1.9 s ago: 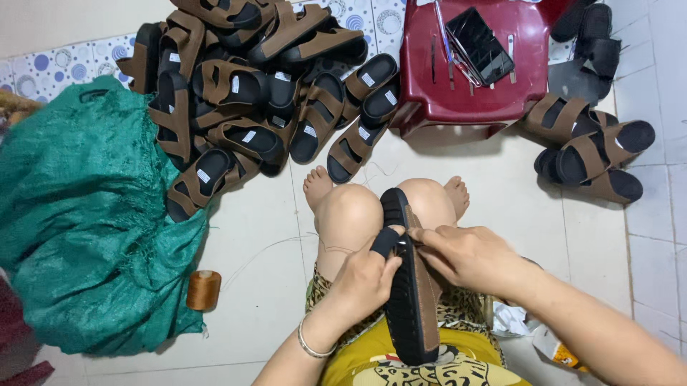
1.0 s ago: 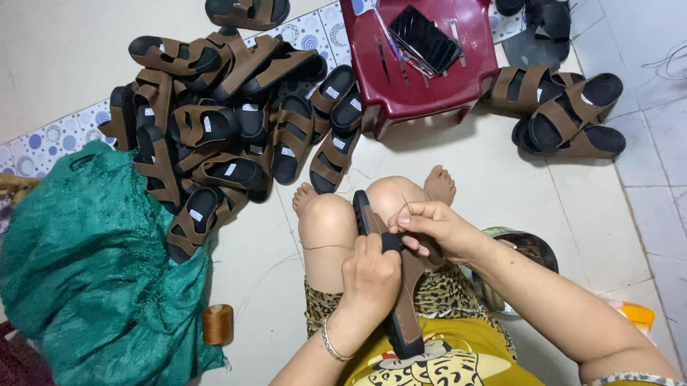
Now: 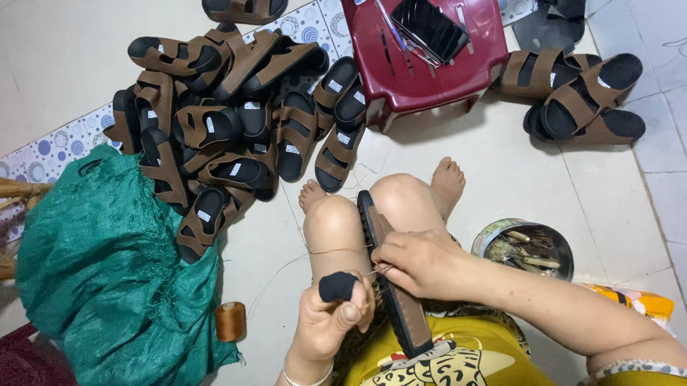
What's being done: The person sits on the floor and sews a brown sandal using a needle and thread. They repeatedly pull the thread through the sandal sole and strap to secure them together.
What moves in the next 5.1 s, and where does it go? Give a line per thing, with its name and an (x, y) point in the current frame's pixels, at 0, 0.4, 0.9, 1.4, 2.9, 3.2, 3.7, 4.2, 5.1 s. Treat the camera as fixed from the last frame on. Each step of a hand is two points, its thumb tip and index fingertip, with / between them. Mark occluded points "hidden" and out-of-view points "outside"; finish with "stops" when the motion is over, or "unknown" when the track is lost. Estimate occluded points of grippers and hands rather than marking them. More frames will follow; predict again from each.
sewing awl needle: (538, 153) (574, 121) hidden hidden hidden (417, 261) (410, 254) (395, 252) (413, 253)
brown sewing thread: (371, 272) (408, 237) (374, 243) (334, 226) (426, 236) (426, 236) (426, 236) (412, 244) (387, 259)
left hand: (357, 307)/(358, 317) (366, 278)/(362, 294) (323, 214)/(334, 231) (264, 181)/(278, 180) (262, 283)/(237, 271) (390, 287)/(368, 219) (392, 282)/(377, 210) (391, 278)/(373, 210) (377, 261)/(377, 240)
right hand: (381, 266)/(377, 261) (551, 118)/(546, 114) (434, 261)/(432, 264) (394, 204)/(393, 232) (482, 234)/(473, 208) (430, 271)/(409, 258) (429, 264)/(405, 252) (396, 255)/(399, 246) (429, 258)/(405, 231)

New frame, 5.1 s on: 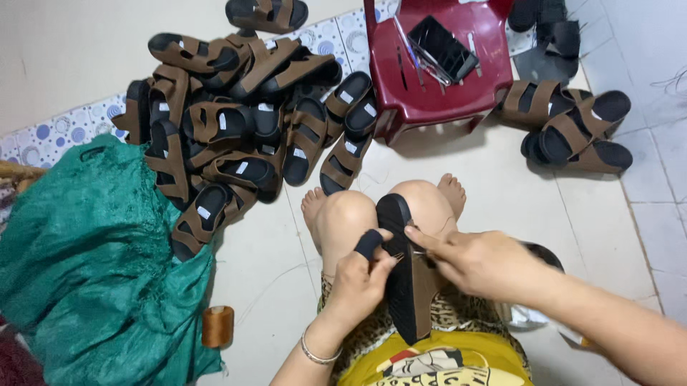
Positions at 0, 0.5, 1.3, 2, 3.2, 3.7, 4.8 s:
brown sandal with black sole: (407, 269) (406, 269) (408, 271) (401, 269) (398, 255) (398, 255) (394, 262)
sewing awl needle: (423, 254) (463, 246) (452, 260) hidden hidden hidden (387, 242)
brown sewing thread: (397, 257) (359, 254) (369, 254) (375, 258) (356, 212) (353, 230) (353, 230)
left hand: (389, 259)/(390, 238) (401, 264)/(401, 282) (419, 309)/(411, 311) (373, 294)/(379, 290) (305, 146)/(322, 146) (269, 201)/(257, 197) (392, 263)/(373, 203)
right hand: (439, 260)/(417, 232) (439, 241)/(438, 255) (432, 227)/(431, 235) (394, 272)/(390, 265) (416, 239)/(405, 267) (474, 207)/(468, 181) (392, 249)/(393, 232)

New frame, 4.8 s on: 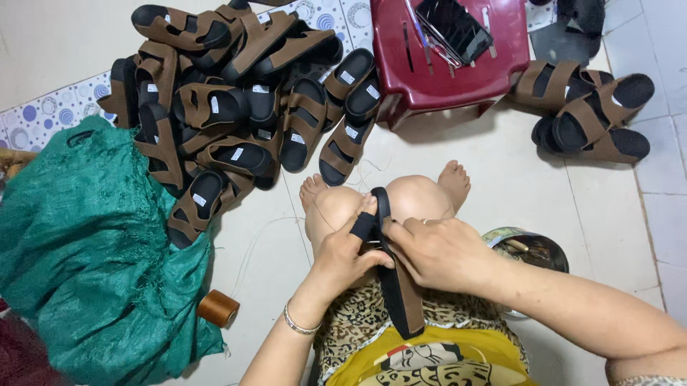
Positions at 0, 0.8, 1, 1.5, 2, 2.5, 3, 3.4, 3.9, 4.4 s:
sewing awl needle: (389, 243) (463, 244) (478, 241) (445, 260) (577, 152) (521, 184) (465, 217) (419, 243) (411, 238) (405, 236)
brown sewing thread: (284, 220) (406, 249) (401, 247) (372, 246) (420, 245) (382, 234) (349, 214) (376, 236) stops
left hand: (393, 264)/(374, 201) (375, 250)/(375, 231) (349, 244)/(342, 240) (414, 290)/(406, 290) (378, 283)/(386, 295) (322, 157)/(331, 142) (286, 160)/(292, 166) (354, 229)/(339, 206) (394, 256)/(381, 200) (390, 253)/(372, 224)
right hand: (393, 251)/(395, 233) (479, 254)/(447, 234) (464, 253)/(443, 231) (425, 266)/(401, 261) (555, 148)/(548, 136) (432, 268)/(429, 275) (447, 185)/(444, 205) (438, 249)/(413, 231) (433, 251)/(409, 236) (408, 241)/(401, 217)

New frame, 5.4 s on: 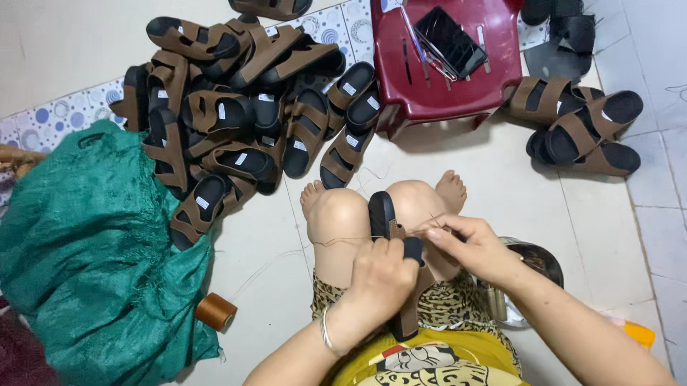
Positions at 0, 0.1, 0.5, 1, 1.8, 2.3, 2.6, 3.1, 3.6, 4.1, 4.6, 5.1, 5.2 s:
sewing awl needle: (451, 234) (454, 232) (447, 254) (449, 241) (452, 225) (477, 206) (455, 257) (434, 251) (416, 244) (409, 241) stops
brown sewing thread: (403, 235) (407, 235) (392, 234) (379, 249) (393, 238) (413, 230) (371, 225) (345, 212) (407, 207) (407, 207) (407, 207) (378, 248) (378, 246)
left hand: (403, 264)/(401, 277) (397, 259)/(399, 275) (407, 278)/(399, 283) (370, 246)/(376, 252) (355, 252)/(353, 234) (381, 277)/(394, 277) (312, 186)/(327, 169) (270, 136)/(282, 134) (354, 231)/(346, 201) (388, 261)/(373, 206) (390, 260)/(375, 206) (363, 257)/(364, 259) (356, 256)/(365, 255)
right hand: (431, 232)/(420, 236) (429, 227)/(434, 245) (423, 219)/(413, 230) (395, 245)/(391, 246) (437, 223)/(432, 215) (466, 209)/(452, 191) (429, 256)/(433, 267) (436, 213)/(422, 224) (438, 256)/(408, 237) (433, 253)/(400, 236) (424, 254)/(401, 233) (408, 249)/(402, 225) (410, 251)/(404, 226)

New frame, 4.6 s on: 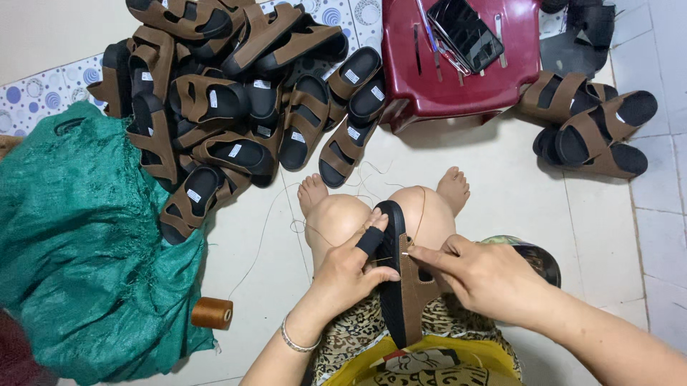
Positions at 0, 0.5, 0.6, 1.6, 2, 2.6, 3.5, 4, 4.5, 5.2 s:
sewing awl needle: (414, 256) (415, 255) (417, 256) (465, 245) (463, 271) hidden hidden hidden (417, 251) (402, 245)
brown sewing thread: (419, 220) (389, 270) (390, 269) (381, 255) (389, 255) (441, 236) (365, 218) (287, 218) stops
left hand: (398, 276)/(384, 219) (373, 278)/(374, 279) (366, 279)/(375, 276) (417, 281)/(417, 282) (410, 287)/(406, 299) (373, 269)/(370, 287) (320, 139)/(336, 142) (277, 201)/(269, 192) (396, 271)/(386, 208) (399, 265)/(390, 205)
right hand: (435, 272)/(411, 249) (419, 266)/(411, 238) (420, 267)/(413, 239) (432, 249)/(424, 258) (430, 249)/(419, 257) (549, 161)/(546, 161) (440, 226)/(426, 259) (471, 242)/(455, 215) (438, 259)/(411, 245) (408, 250)/(410, 240)

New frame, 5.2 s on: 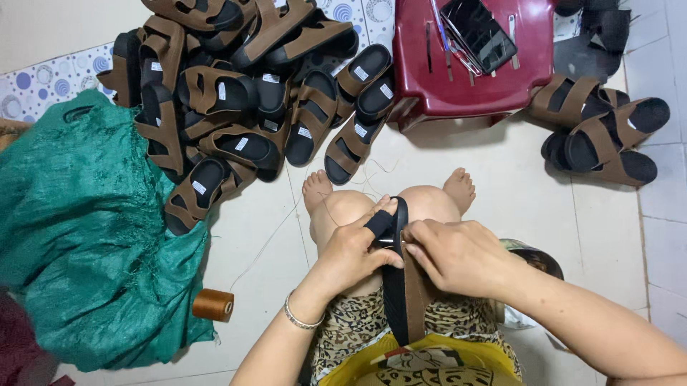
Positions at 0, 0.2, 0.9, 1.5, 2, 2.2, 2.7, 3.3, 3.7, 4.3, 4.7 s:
sewing awl needle: (408, 244) (420, 246) (466, 251) (480, 252) (485, 260) (474, 249) (475, 242) (475, 235) (461, 262) (466, 235) (439, 250)
brown sewing thread: (295, 209) (295, 209) (411, 250) (410, 248) (428, 247) (422, 250) (418, 249) (428, 234) (409, 248) (420, 244) (386, 253)
left hand: (405, 264)/(398, 203) (401, 265)/(388, 228) (385, 256)/(386, 248) (364, 256)/(361, 237) (383, 263)/(382, 253) (389, 267)/(390, 257) (389, 263)/(389, 246) (373, 256)/(366, 253) (392, 258)/(357, 252) (379, 292)/(361, 306) (341, 247)/(335, 226)
right hand: (414, 250)/(416, 239) (424, 254)/(418, 226) (479, 260)/(444, 234) (446, 251)/(443, 262) (465, 243)/(465, 253) (459, 257)/(466, 262) (432, 253)/(422, 237) (454, 219)/(451, 198) (433, 262)/(428, 272) (455, 196)/(458, 212) (451, 265)/(422, 236)

